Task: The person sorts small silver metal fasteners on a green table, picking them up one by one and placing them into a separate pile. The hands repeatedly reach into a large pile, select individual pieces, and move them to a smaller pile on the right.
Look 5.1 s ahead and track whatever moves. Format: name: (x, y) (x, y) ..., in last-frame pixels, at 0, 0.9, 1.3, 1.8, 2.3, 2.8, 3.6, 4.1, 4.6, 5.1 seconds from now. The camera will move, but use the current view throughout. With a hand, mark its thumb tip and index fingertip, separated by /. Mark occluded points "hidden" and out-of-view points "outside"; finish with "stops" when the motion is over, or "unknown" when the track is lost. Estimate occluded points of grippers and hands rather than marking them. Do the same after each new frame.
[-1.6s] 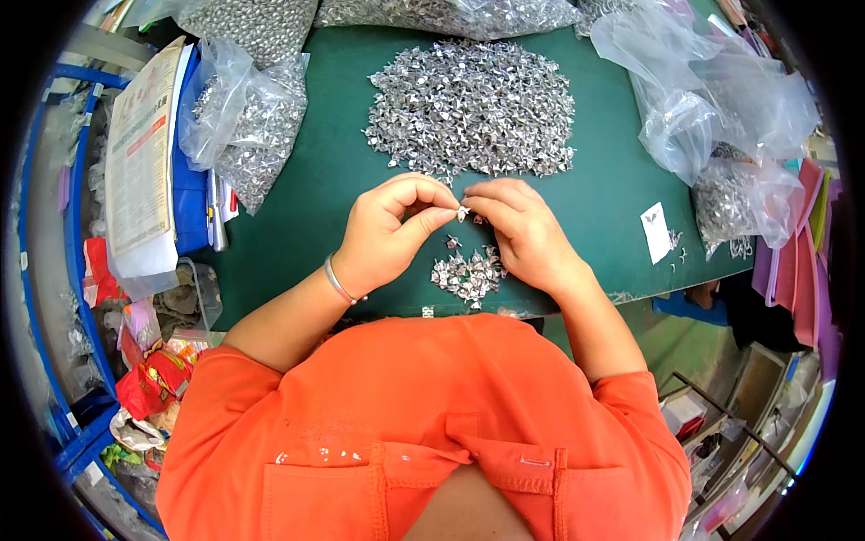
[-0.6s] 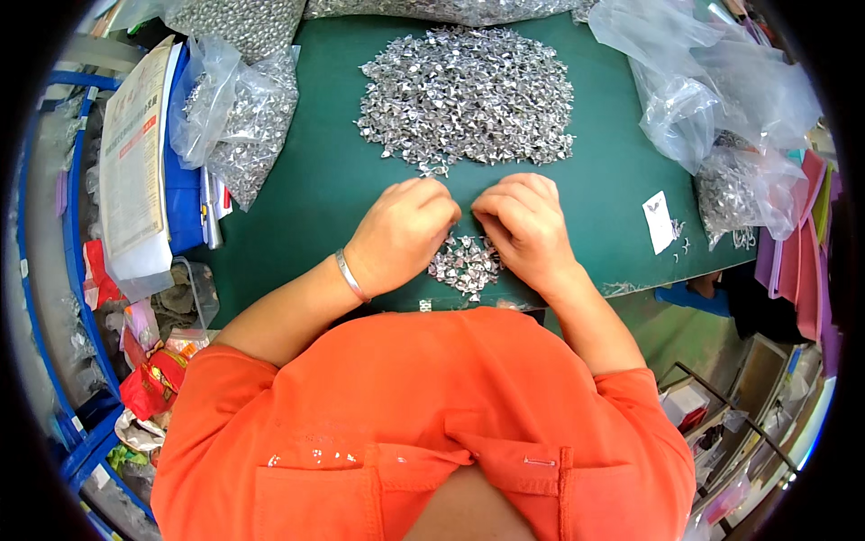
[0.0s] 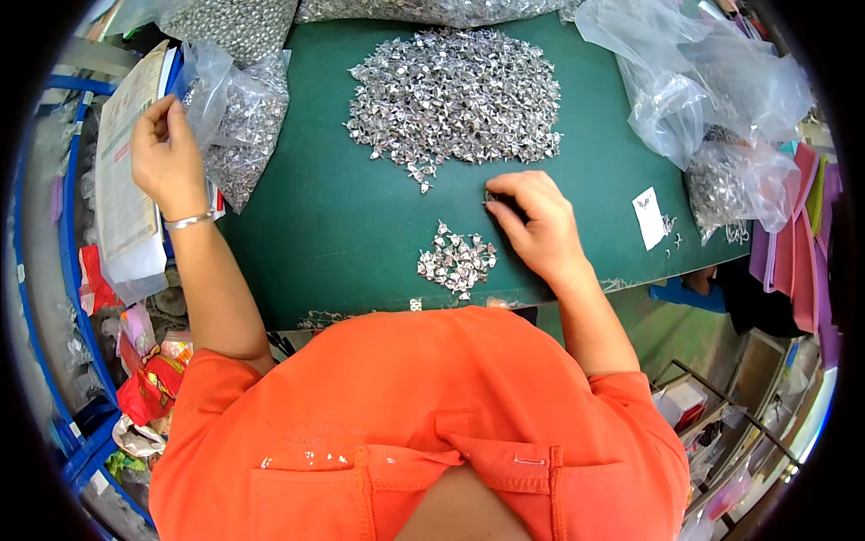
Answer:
left hand: (179, 105)/(175, 100) (406, 184)/(412, 173) (417, 196)/(422, 185) (432, 227)/(431, 216) (402, 199)/(405, 192) (450, 206)/(449, 195) (431, 228)/(434, 222) (174, 127)/(173, 122) (408, 178)/(410, 165) (419, 210)/(421, 198)
right hand: (496, 200)/(496, 192) (485, 190)/(478, 177) (475, 208)/(463, 203) (482, 236)/(465, 223) (507, 184)/(490, 171) (495, 200)/(493, 190) (481, 223)/(469, 214) (492, 185)/(472, 172) (476, 221)/(461, 215) (480, 206)/(471, 202)

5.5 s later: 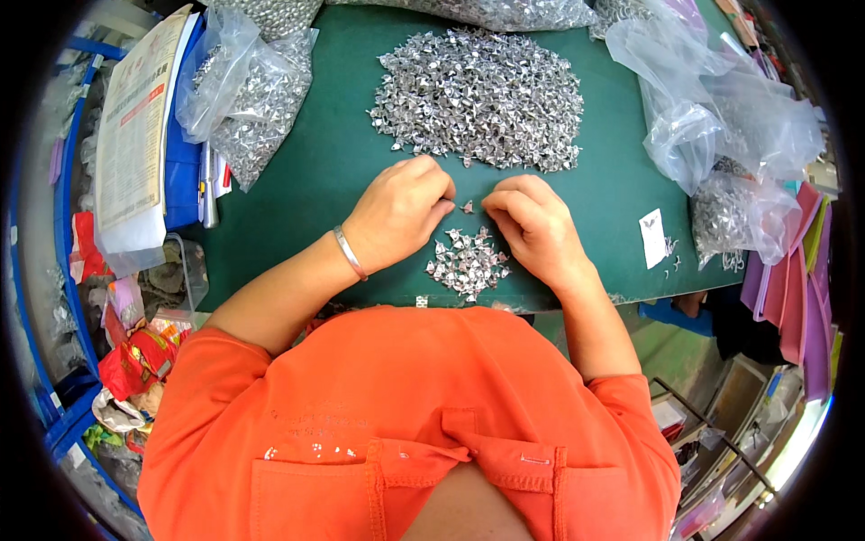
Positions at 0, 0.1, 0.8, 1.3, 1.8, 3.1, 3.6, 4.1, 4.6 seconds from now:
left hand: (445, 206)/(447, 194) (444, 208)/(446, 201) (422, 194)/(430, 182) (430, 224)/(433, 215) (300, 112)/(298, 111) (414, 170)/(428, 144) (419, 170)/(431, 159) (436, 191)/(439, 183) (437, 193)/(438, 179)
right hand: (495, 213)/(490, 203) (497, 213)/(493, 207) (507, 211)/(502, 200) (501, 215)/(498, 204) (501, 198)/(492, 186) (510, 208)/(483, 182) (482, 232)/(480, 223) (488, 213)/(486, 203) (495, 216)/(493, 210)

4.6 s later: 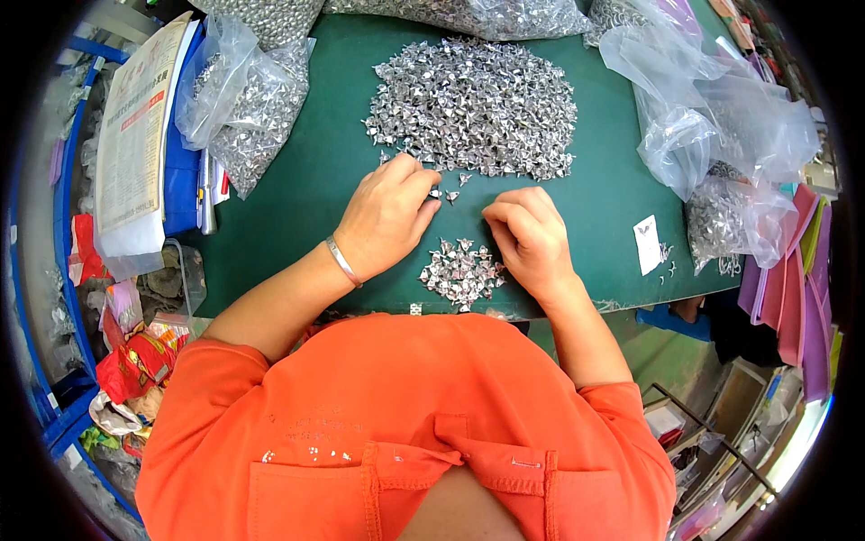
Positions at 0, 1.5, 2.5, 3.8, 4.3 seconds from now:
left hand: (432, 201)/(432, 187) (439, 222)/(439, 215) (426, 180)/(438, 170) (437, 224)/(441, 219) (407, 183)/(422, 152)
right hand: (489, 224)/(487, 217) (500, 200)/(495, 191) (505, 189)/(499, 180) (501, 223)/(489, 212) (510, 208)/(486, 181)

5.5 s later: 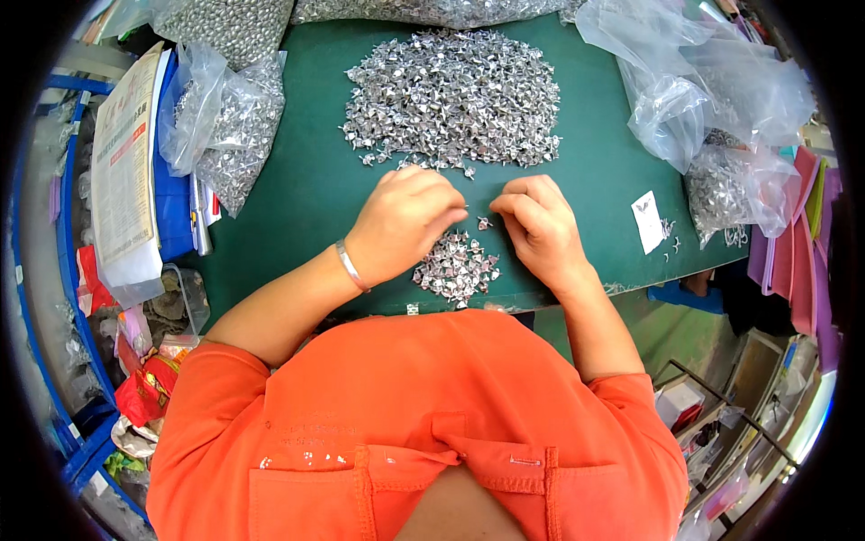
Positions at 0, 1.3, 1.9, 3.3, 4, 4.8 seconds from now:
left hand: (451, 209)/(452, 204) (444, 204)/(449, 195) (427, 206)/(435, 193) (426, 223)/(429, 219) (441, 231)/(439, 222) (445, 214)/(449, 201)
right hand: (503, 211)/(497, 205) (483, 204)/(480, 196) (477, 202)/(450, 182) (479, 202)/(465, 188) (488, 217)/(482, 209) (480, 216)/(477, 205)

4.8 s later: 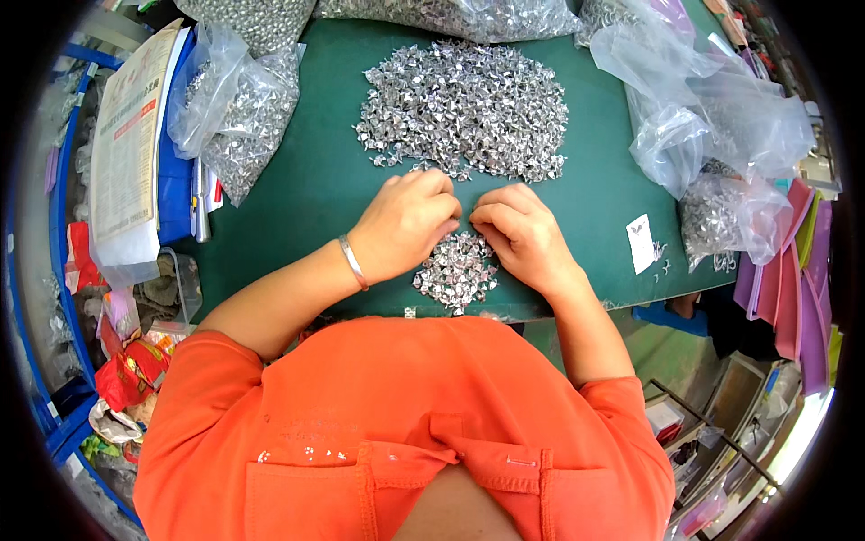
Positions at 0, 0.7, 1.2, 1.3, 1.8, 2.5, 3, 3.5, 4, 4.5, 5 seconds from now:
left hand: (448, 222)/(454, 210) (430, 199)/(439, 181) (441, 213)/(446, 202) (442, 216)/(444, 208) (419, 210)/(425, 204) (446, 206)/(452, 198) (427, 201)/(442, 193) (434, 179)/(447, 170) (422, 184)/(438, 172) (421, 185)/(436, 170) (408, 173)/(419, 165)
right hand: (481, 227)/(481, 216) (495, 203)/(479, 190) (488, 230)/(485, 221) (482, 225)/(478, 216) (484, 230)/(472, 220) (488, 219)/(479, 209) (484, 205)/(470, 190) (482, 208)/(477, 198) (485, 223)/(477, 212) (470, 208)/(450, 196) (472, 191)/(466, 180)

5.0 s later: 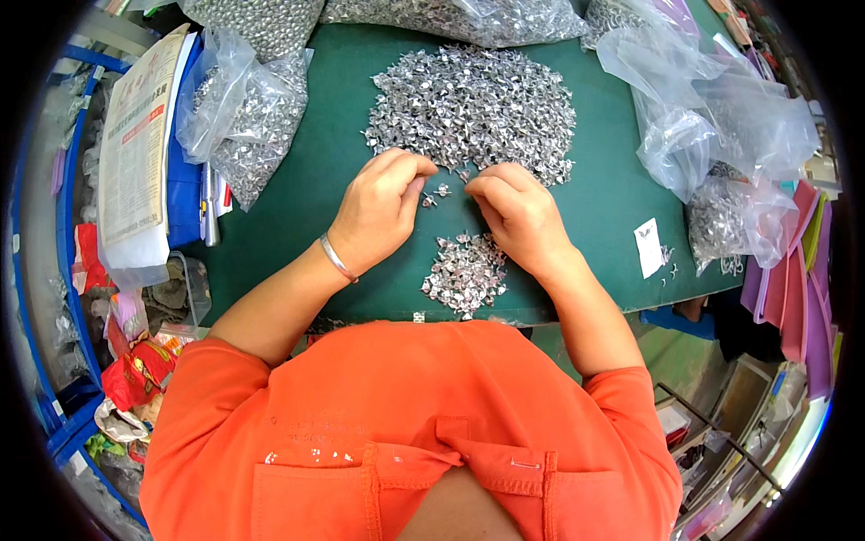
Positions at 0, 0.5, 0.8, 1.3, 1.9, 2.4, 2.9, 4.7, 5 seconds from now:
handful of silver metal fasteners: (465, 273) (465, 273) (465, 273) (465, 273) (465, 273) (465, 273) (442, 249) (447, 211) (363, 188)
left hand: (417, 178)/(428, 170) (444, 198)/(449, 191) (437, 195)/(442, 188) (454, 230)/(461, 220) (424, 201)/(421, 191) (443, 252)/(444, 228) (444, 255)/(432, 218) (432, 170)/(464, 159) (357, 144)/(364, 144)
right hand: (482, 196)/(476, 185) (520, 187)/(514, 179) (496, 207)/(489, 201) (499, 217)/(494, 209) (479, 203)/(469, 197) (481, 241)/(477, 220) (429, 276)/(437, 206) (510, 194)/(456, 175) (473, 257)/(465, 204)

